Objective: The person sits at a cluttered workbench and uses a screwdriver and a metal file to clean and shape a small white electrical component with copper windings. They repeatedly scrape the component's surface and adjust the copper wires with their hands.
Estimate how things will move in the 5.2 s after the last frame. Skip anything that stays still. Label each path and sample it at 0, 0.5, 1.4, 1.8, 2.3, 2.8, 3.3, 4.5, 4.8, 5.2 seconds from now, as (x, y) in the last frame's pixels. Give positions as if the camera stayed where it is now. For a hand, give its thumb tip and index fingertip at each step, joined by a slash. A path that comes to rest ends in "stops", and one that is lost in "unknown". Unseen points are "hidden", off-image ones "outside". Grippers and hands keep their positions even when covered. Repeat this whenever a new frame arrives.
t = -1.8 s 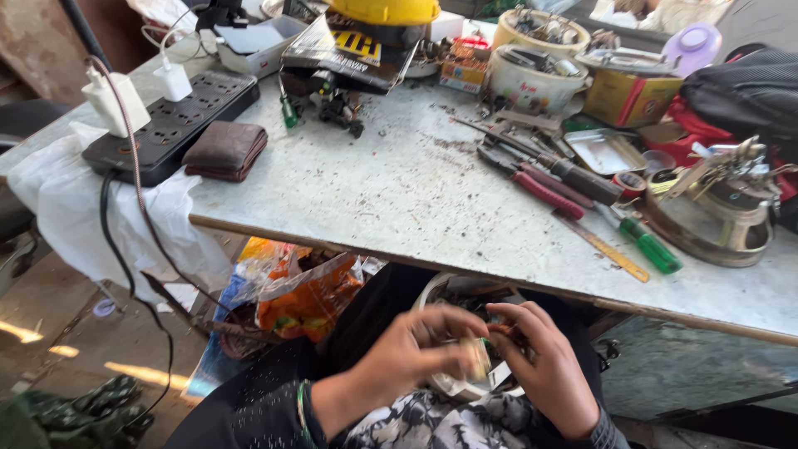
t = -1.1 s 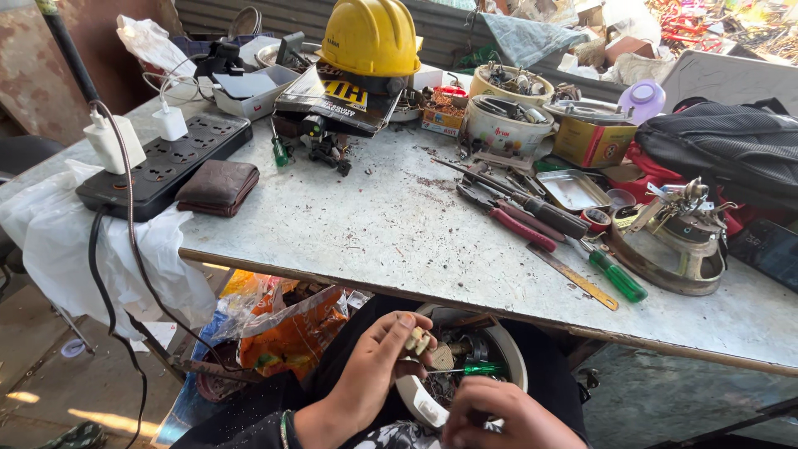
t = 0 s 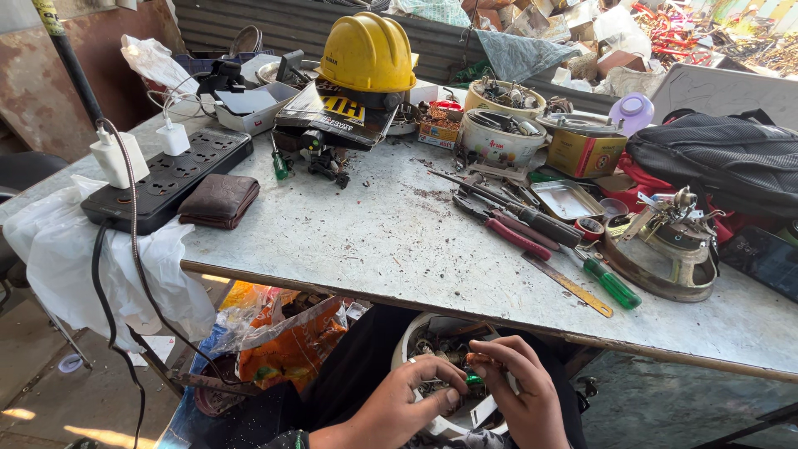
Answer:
small white electrical component with copper windings: (449, 402) (448, 403) (463, 415) hidden hidden hidden hidden hidden hidden hidden
small bundle of copper wire: (478, 359) (476, 375) (470, 371) (479, 371) (492, 373) (485, 370) hidden (480, 370) (480, 373) (479, 379)
left hand: (458, 397)/(462, 395) (456, 402)/(458, 397) (464, 424)/(476, 398) (474, 383)/(478, 381) (438, 383)/(440, 377) (428, 375)/(430, 366) (422, 370)/(423, 358) (410, 363)/(412, 343) (406, 362)/(407, 340) (418, 377)/(419, 351)
right hand: (480, 368)/(474, 346) (483, 378)/(476, 365) (478, 378)/(478, 358) (500, 418)/(503, 407) (503, 383)/(503, 364) (487, 387)/(484, 368) (481, 408)/(468, 398) (486, 379)/(490, 363) (489, 424)/(478, 409) (486, 383)/(486, 366)

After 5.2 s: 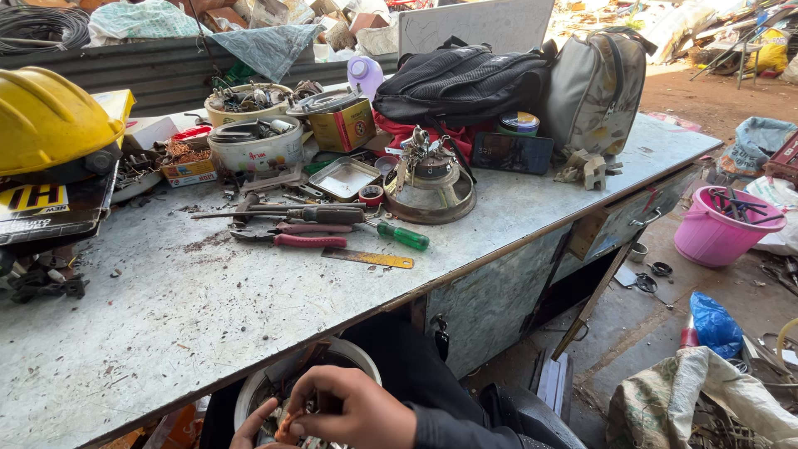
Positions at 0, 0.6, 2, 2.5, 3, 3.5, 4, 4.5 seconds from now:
small white electrical component with copper windings: hidden (279, 419) outside outside outside outside (251, 434) (272, 409)
small bundle of copper wire: (287, 430) (293, 420) hidden outside (271, 415) (299, 413) (319, 360) outside
left hand: (293, 421)/(285, 393) (282, 428)/(271, 394) outside/(250, 405) outside/(244, 418) outside/(249, 406) (251, 439)/(240, 370) (296, 424)/(299, 363) (257, 384)/(284, 367)
right hand: (296, 430)/(292, 410) (299, 431)/(297, 412) outside/(270, 427) outside (281, 415)/(267, 404) (299, 425)/(285, 384) (336, 350)/(321, 340) (344, 433)/(332, 433)

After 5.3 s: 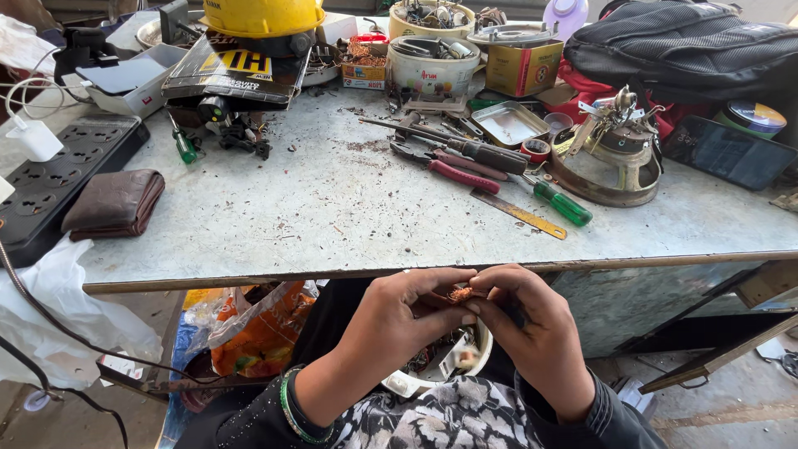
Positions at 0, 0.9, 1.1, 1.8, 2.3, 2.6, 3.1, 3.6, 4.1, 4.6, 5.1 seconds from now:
small white electrical component with copper windings: hidden (460, 355) (459, 353) (456, 347) (450, 379) (459, 385) (473, 395) (477, 365) (481, 333) (485, 299) (493, 294)
small bundle of copper wire: (464, 296) (467, 325) (471, 296) (442, 286) (439, 288) (441, 281) (442, 316) (444, 335) (457, 313) (443, 301) (451, 324)
left hand: (465, 319)/(473, 277) (457, 332)/(458, 317) (457, 311)/(459, 294) (439, 297)/(428, 290) (430, 282)/(427, 283) (436, 285)/(426, 283) (425, 309)/(422, 309) (432, 330)/(428, 328) (435, 306)/(441, 300) (429, 294)/(441, 290) (444, 322)/(452, 311)
right hand: (477, 307)/(480, 283) (488, 299)/(479, 296) (445, 333)/(438, 320) (467, 324)/(465, 319) (451, 345)/(445, 347) (449, 338)/(445, 340) (453, 331)/(444, 325) (450, 320)/(447, 314) (455, 330)/(447, 319) (488, 310)/(486, 285) (492, 314)/(510, 285)

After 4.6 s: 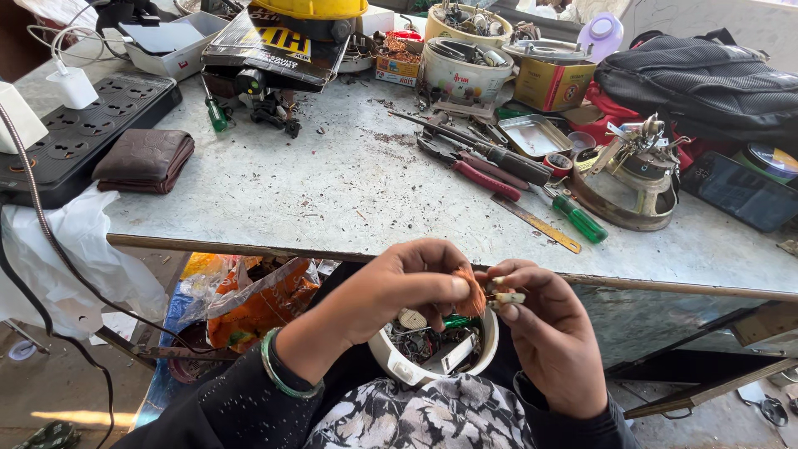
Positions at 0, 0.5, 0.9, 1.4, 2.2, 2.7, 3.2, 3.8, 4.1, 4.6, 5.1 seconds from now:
small white electrical component with copper windings: (506, 297) (516, 293) (517, 312) (519, 320) (533, 320) (526, 318) (513, 313) (500, 307) (508, 310) (497, 324) (470, 344)
small bundle of copper wire: (469, 293) (477, 316) (480, 308) (494, 343) (497, 335) (501, 342) (495, 309) (473, 273) (464, 256) (454, 244) (458, 256)
left hand: (457, 284)/(467, 282) (471, 313)/(478, 303) (466, 294)/(478, 289) (480, 340)/(489, 325) (481, 328)/(497, 318) (486, 341)/(499, 325) (484, 316)/(492, 301) (463, 279)/(468, 263) (456, 261)/(459, 245) (436, 247)/(449, 238) (447, 253)/(456, 248)
right hand: (509, 308)/(510, 284) (512, 313)/(534, 286) (504, 326)/(540, 320) (497, 334)/(532, 316) (524, 342)/(544, 310) (513, 338)/(544, 311) (479, 339)/(495, 284) (483, 318)/(499, 285) (487, 322)/(512, 287) (480, 333)/(509, 310) (456, 353)/(482, 333)

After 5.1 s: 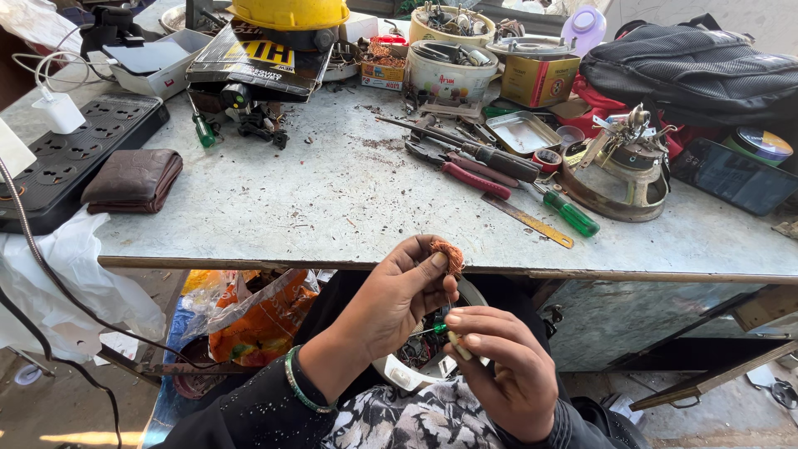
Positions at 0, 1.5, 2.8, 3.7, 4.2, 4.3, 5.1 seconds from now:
small white electrical component with copper windings: (459, 344) hidden hidden (476, 297) (475, 300) (478, 303) (484, 317)
small bundle of copper wire: (446, 256) (460, 282) (494, 303) (546, 298) (569, 282) (571, 272) (576, 275)
left hand: (435, 253)/(445, 248) (450, 274)/(460, 275) (484, 328)/(485, 275) (484, 323)/(485, 284) (478, 320)/(489, 289) (479, 324)/(493, 295) (485, 331)/(504, 302)
right hand: (446, 354)/(468, 332) (451, 330)/(439, 317) (492, 314)/(493, 286) (550, 307)/(546, 285) (570, 290)/(563, 271) (574, 281)/(566, 262) (579, 282)/(571, 271)

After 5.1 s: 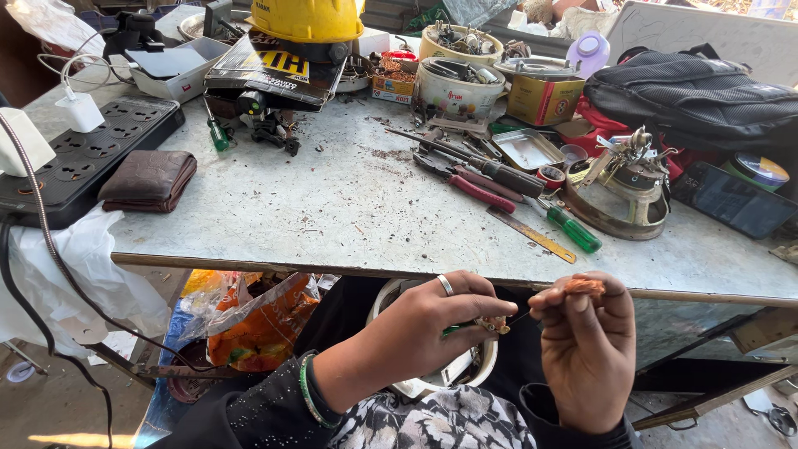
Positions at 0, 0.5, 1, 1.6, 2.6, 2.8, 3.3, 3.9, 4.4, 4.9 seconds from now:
small white electrical component with copper windings: (493, 324) (486, 387) (468, 306) hidden (461, 272) (464, 275) (477, 297) (519, 318) (505, 315) (504, 309)
small bundle of copper wire: (582, 287) (644, 287) (506, 306) (498, 315) (507, 243) (498, 242) (479, 240) stops
left hand: (493, 339)/(512, 311) (487, 405)/(517, 396) (472, 323)/(494, 296) (477, 309)/(486, 317) (464, 286)/(477, 240) (475, 299)/(474, 256) (492, 321)/(485, 277) (520, 342)/(523, 307) (508, 332)/(519, 296) (503, 329)/(509, 273)
right hand: (584, 293)/(577, 283) (663, 292)/(643, 290) (514, 316)/(515, 294) (505, 334)/(513, 305) (502, 265)/(493, 241) (467, 266)/(461, 232) (500, 304)/(501, 280) (526, 331)/(538, 313) (517, 325)/(531, 304) (511, 332)/(522, 307)

